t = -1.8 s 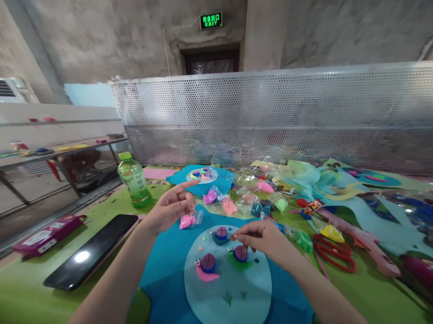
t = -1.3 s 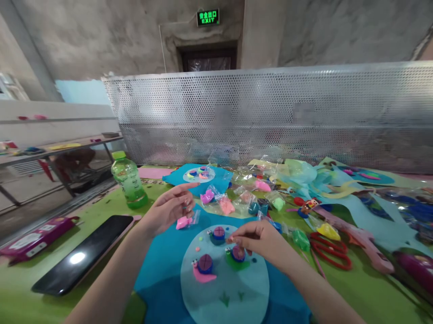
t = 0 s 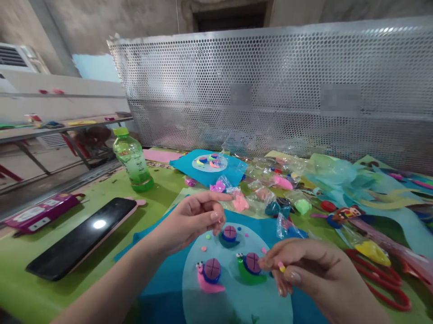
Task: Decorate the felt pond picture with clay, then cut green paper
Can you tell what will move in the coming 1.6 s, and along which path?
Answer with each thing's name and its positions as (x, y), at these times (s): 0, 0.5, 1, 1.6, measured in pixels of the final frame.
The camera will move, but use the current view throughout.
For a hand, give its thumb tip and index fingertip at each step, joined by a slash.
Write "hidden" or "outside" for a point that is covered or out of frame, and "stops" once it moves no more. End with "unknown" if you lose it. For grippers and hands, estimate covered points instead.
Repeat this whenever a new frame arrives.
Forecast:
tiny yellow and pink clay piece: (281, 267) (279, 254) (271, 243) (271, 245)
left hand: (221, 214)/(231, 198) (229, 221)/(234, 199) (217, 202)/(218, 185) (218, 204)/(219, 190)
right hand: (279, 271)/(281, 268) (276, 254)/(271, 254) (267, 243)/(260, 243) (270, 244)/(263, 244)

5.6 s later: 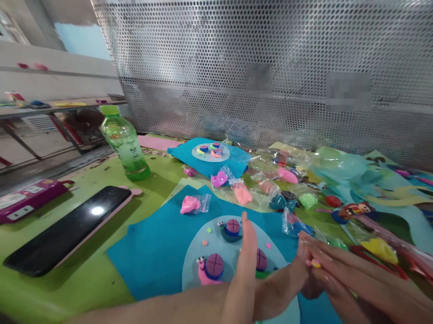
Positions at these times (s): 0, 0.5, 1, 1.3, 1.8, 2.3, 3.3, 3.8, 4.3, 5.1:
tiny yellow and pink clay piece: hidden hidden (313, 263) (315, 265) (312, 264) (315, 263) (307, 255) (297, 268) (286, 282) (276, 276)
left hand: (279, 301)/(275, 236) (270, 274)/(298, 245) (264, 280)/(291, 248) (261, 285)/(277, 252) (260, 271)/(280, 246) (272, 283)/(264, 226) (283, 305)/(268, 218) (271, 277)/(240, 191) (274, 283)/(228, 191) (273, 278)/(231, 189)

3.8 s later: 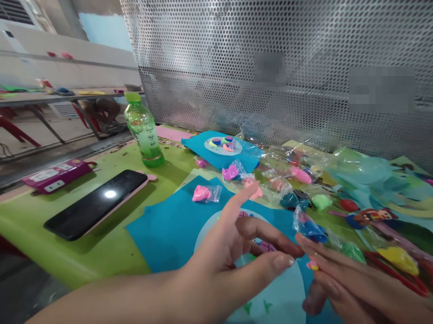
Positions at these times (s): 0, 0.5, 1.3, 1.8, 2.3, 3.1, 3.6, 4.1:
tiny yellow and pink clay piece: (315, 258) (303, 269) (293, 262) (293, 259) (302, 259) hidden hidden hidden
left hand: (291, 261)/(259, 180) (294, 267)/(245, 180) (293, 262)/(248, 179) (269, 222)/(246, 178) (269, 221)/(250, 177) (267, 222)/(250, 179) (268, 240)/(253, 178) (267, 216)/(261, 190)

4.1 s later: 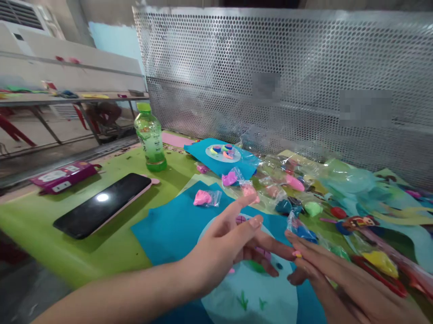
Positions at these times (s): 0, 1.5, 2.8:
left hand: (263, 215)/(258, 194) (228, 191)/(230, 183) (229, 188)/(248, 206)

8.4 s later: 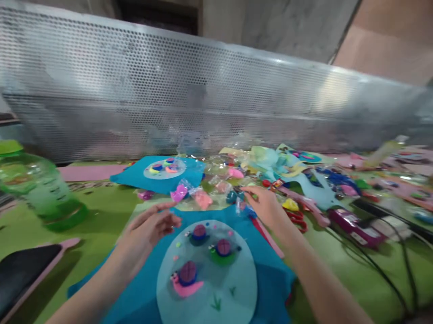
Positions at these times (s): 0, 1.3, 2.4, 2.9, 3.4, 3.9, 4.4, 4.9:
small plastic bag of yellow clay: (290, 204) hidden (214, 232) (214, 232) (211, 233) (208, 240) (206, 243) (211, 226)
left hand: (170, 211)/(173, 207) (174, 216)/(174, 201) (195, 242)/(206, 230) (197, 235)/(207, 231) (193, 237)/(200, 247) (194, 245)/(202, 248) (192, 245)/(202, 253) (193, 229)/(190, 235)
right hand: (246, 194)/(240, 191) (280, 195)/(281, 191) (223, 249)/(205, 220) (221, 250)/(204, 219) (220, 246)/(205, 215) (213, 259)/(199, 219) (210, 264)/(199, 233) (219, 238)/(210, 205)

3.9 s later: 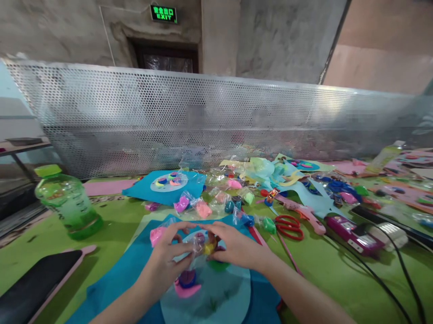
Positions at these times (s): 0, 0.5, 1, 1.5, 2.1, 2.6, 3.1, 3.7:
small plastic bag of yellow clay: (206, 246) (205, 247) (210, 233) (231, 207) (224, 221) (215, 237) (209, 247) (207, 246)
left hand: (193, 248)/(199, 251) (191, 248)/(200, 255) (191, 232)/(189, 239) (185, 226)/(181, 232) (189, 230)/(191, 230) (191, 238)/(194, 238) (193, 243)/(199, 248) (190, 247)/(199, 245)
right hand: (209, 261)/(197, 225) (206, 265)/(197, 237) (214, 241)/(206, 212) (233, 212)/(229, 194) (226, 230)/(219, 207) (218, 246)/(208, 220) (211, 259)/(199, 226) (209, 255)/(200, 223)

